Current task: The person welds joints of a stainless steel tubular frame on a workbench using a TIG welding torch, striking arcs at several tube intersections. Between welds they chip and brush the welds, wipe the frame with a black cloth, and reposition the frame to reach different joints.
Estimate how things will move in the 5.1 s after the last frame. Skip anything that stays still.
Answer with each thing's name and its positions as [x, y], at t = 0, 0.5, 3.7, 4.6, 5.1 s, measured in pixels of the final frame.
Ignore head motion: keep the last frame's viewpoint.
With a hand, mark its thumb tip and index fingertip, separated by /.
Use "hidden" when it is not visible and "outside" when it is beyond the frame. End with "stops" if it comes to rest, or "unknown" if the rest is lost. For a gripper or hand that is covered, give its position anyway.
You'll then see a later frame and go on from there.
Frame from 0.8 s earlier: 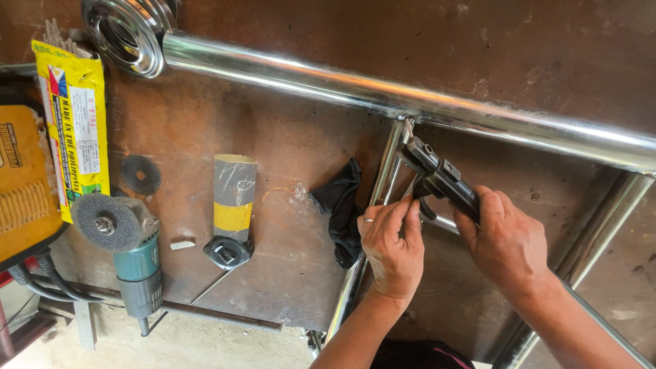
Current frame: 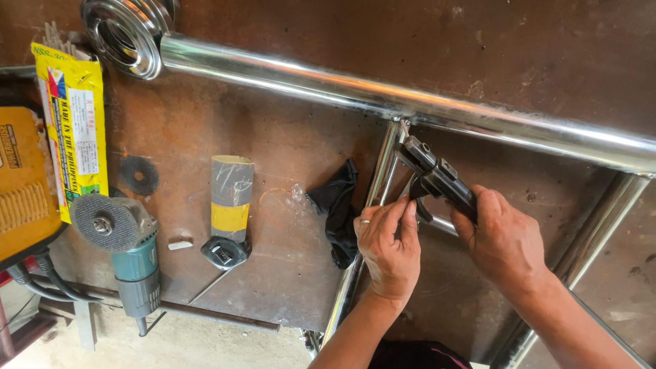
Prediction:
black welding torch: [439, 176] [444, 180] outside hidden hidden
black cloth: [337, 208] [337, 208] [452, 164] [438, 182] [419, 108]
left hand: [414, 205]/[410, 199] [413, 206]/[411, 195] [436, 180]/[465, 152] [378, 281]/[371, 265] [405, 135]/[421, 122]
right hand: [460, 208]/[478, 191] [453, 212]/[473, 192] outside unknown

